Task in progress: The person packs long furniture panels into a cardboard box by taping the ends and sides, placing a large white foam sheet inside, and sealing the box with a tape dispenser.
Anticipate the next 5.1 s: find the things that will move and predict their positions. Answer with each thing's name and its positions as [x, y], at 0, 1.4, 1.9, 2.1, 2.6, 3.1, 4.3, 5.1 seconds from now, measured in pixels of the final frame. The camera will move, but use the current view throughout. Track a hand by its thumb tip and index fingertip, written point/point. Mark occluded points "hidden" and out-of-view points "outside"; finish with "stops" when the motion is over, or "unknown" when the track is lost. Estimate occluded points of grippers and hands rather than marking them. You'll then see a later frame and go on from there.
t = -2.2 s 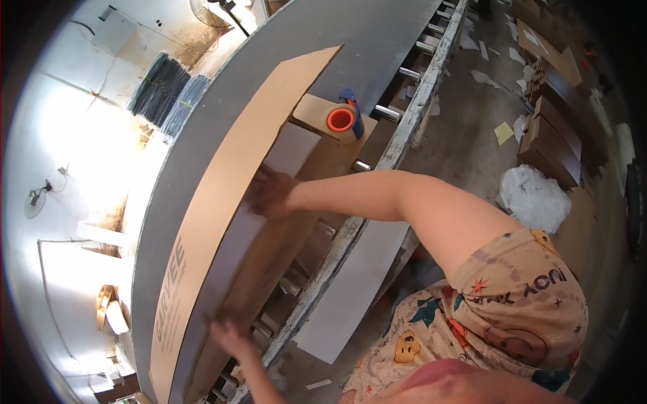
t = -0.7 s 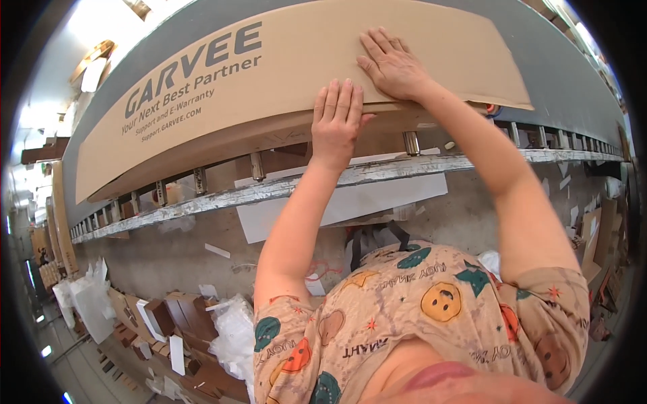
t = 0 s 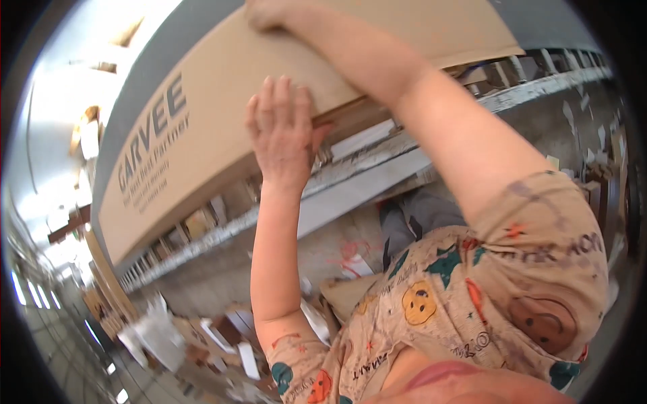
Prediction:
long GARVEE cardboard box: [233, 106] [200, 139] [194, 148] [192, 139] [185, 152] [161, 187] [157, 200] [154, 197]
blue and orange tape dispenser: hidden [269, 100] [352, 181] [356, 159] [348, 182] [216, 271] [159, 209] [216, 236]
left hand: [331, 119]/[313, 87] [321, 111]/[323, 89] [305, 119]/[313, 97] [327, 111]/[335, 66] [289, 130]/[266, 93] [195, 195]/[167, 189] [197, 202]/[175, 191] [190, 200]/[174, 190]
right hand: [246, 15]/[254, 6] [255, 27]/[290, 14] [355, 168]/[376, 130] [339, 125]/[363, 120] [358, 164]/[353, 129] [225, 255]/[232, 214] [161, 163]/[170, 157] [216, 225]/[226, 204]

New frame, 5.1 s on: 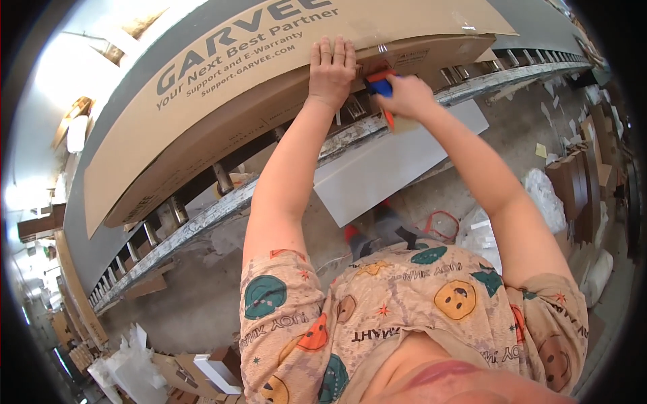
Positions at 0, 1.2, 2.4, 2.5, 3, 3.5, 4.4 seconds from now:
long GARVEE cardboard box: [288, 56] [187, 110] [145, 145] [147, 138] [164, 126] [163, 129] [169, 130]
blue and orange tape dispenser: [391, 101] [312, 31] [312, 31] [312, 31] [312, 31] [312, 31] [286, 48]
left hand: [354, 65]/[348, 43] [196, 176]/[163, 171] [144, 202]/[120, 195] [143, 202]/[119, 195] [154, 195]/[141, 186] [158, 192]/[141, 171] [166, 187]/[150, 164]
right hand: [378, 100]/[390, 84] [223, 133]/[198, 108] [145, 159]/[138, 142] [146, 157]/[141, 139] [137, 107]/[148, 89] [133, 116]/[142, 104] [314, 40]/[327, 33]

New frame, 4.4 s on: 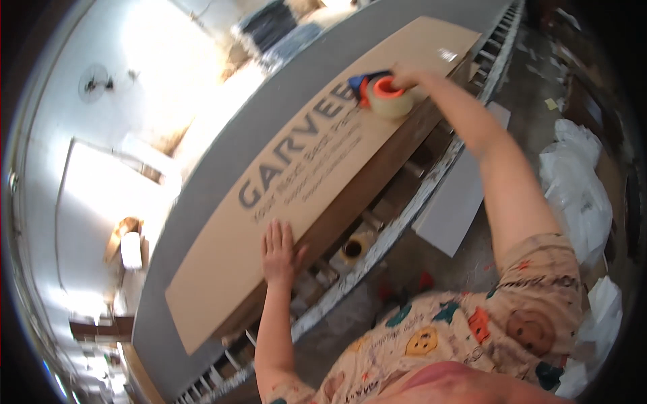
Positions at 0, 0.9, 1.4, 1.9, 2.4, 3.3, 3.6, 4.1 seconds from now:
long GARVEE cardboard box: [318, 172] [311, 183] [303, 188] [301, 192] [273, 241] stops
blue and orange tape dispenser: [384, 94] [282, 248] [332, 270] [325, 289] [181, 340] [262, 367] [275, 379] [270, 356]
left hand: [304, 246]/[285, 223] [307, 244]/[291, 228] [291, 252]/[285, 236] [279, 274]/[255, 251] [225, 331]/[212, 325] [232, 330]/[210, 322] [243, 349]/[260, 341] [239, 337]/[260, 328]
right hand: [396, 84]/[398, 79] [272, 226]/[288, 203] [334, 272]/[341, 250] [316, 284]/[322, 260] [175, 330]/[186, 316] [264, 360]/[263, 338] [296, 373]/[277, 339] [311, 344]/[274, 339]

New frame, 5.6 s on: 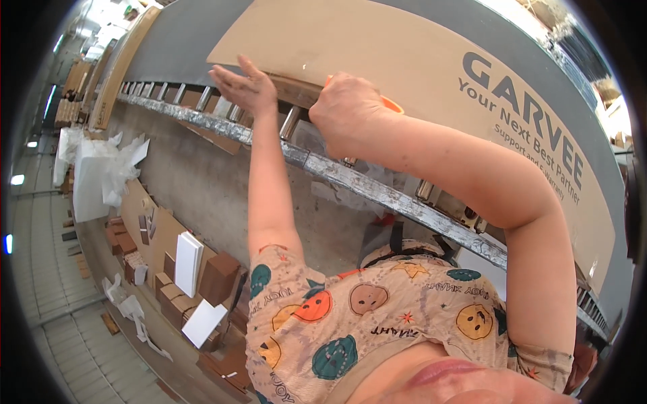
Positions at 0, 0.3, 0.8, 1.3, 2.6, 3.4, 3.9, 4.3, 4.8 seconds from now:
long GARVEE cardboard box: [475, 111] [468, 123] [452, 108] [489, 131] [457, 117] [475, 145] [480, 208] [478, 255] [481, 266]
blue and orange tape dispenser: [384, 105] [313, 100] [570, 272] [583, 298] [533, 302] stops
left hand: [257, 52]/[218, 67] [267, 42]/[241, 52] [397, 96]/[395, 82] [560, 252]/[573, 239] [426, 105]/[377, 116] [448, 123]/[408, 99] [486, 356]/[498, 336] [473, 333]/[498, 324] [477, 321]/[493, 323]
right hand: [345, 139]/[342, 126] [347, 123]/[347, 108] [554, 287]/[564, 269] [565, 293]/[573, 282] [582, 182]/[583, 173] [556, 276]/[561, 269] [540, 289]/[558, 273] [519, 309]/[530, 302] [508, 313]/[523, 313]

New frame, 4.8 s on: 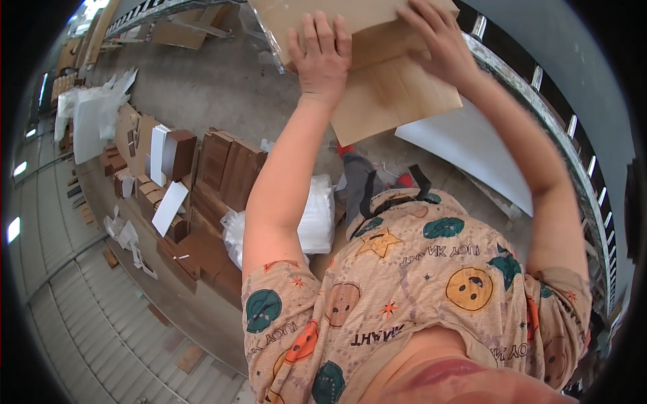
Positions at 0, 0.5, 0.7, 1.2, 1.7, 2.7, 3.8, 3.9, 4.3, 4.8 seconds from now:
long GARVEE cardboard box: [364, 30] [341, 13] outside outside outside outside outside outside outside outside
blue and orange tape dispenser: outside outside outside outside outside [346, 61] outside outside [365, 6] [252, 81]
left hand: [334, 46]/[334, 21] [327, 40]/[319, 13] [347, 54]/[319, 1] [347, 42]/outside [338, 31]/outside [314, 26]/outside outside outside outside outside
right hand: [411, 56]/[402, 14] [397, 55]/[385, 62] [386, 29]/[383, 41] outside outside [349, 70]/[365, 38] outside outside outside/[389, 9] [267, 77]/[293, 65]

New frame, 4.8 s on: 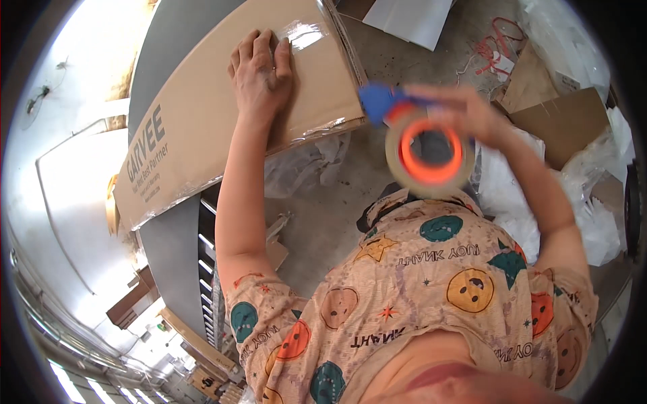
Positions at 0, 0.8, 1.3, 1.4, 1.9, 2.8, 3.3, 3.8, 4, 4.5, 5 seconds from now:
long GARVEE cardboard box: [217, 116] [230, 78] [219, 44] [218, 40] [229, 90] [227, 94] [200, 132] [167, 152] [175, 148] [203, 129] [153, 151]
blue and orange tape dispenser: [423, 141] [458, 116] outside [279, 19] [380, 52] [369, 155] [201, 131] [158, 153] stops
left hand: [286, 44]/[268, 29] [345, 36]/outside [267, 23]/[268, 21] [265, 24]/[267, 24] [268, 1]/[264, 14] [297, 136]/[311, 116] [248, 123]/[223, 122] [153, 179]/[149, 193] [147, 200]/[150, 204] [148, 221]/[153, 217] [197, 289]/[203, 282]
right hand: [427, 116]/[407, 95] [443, 96]/[430, 94] outside [255, 4]/[262, 17] [389, 35]/[367, 35] [356, 149]/[345, 143] [207, 85]/[214, 92] [170, 105]/[180, 96] [209, 133]/[207, 119] [216, 141]/[208, 127] [167, 19]/[165, 15]

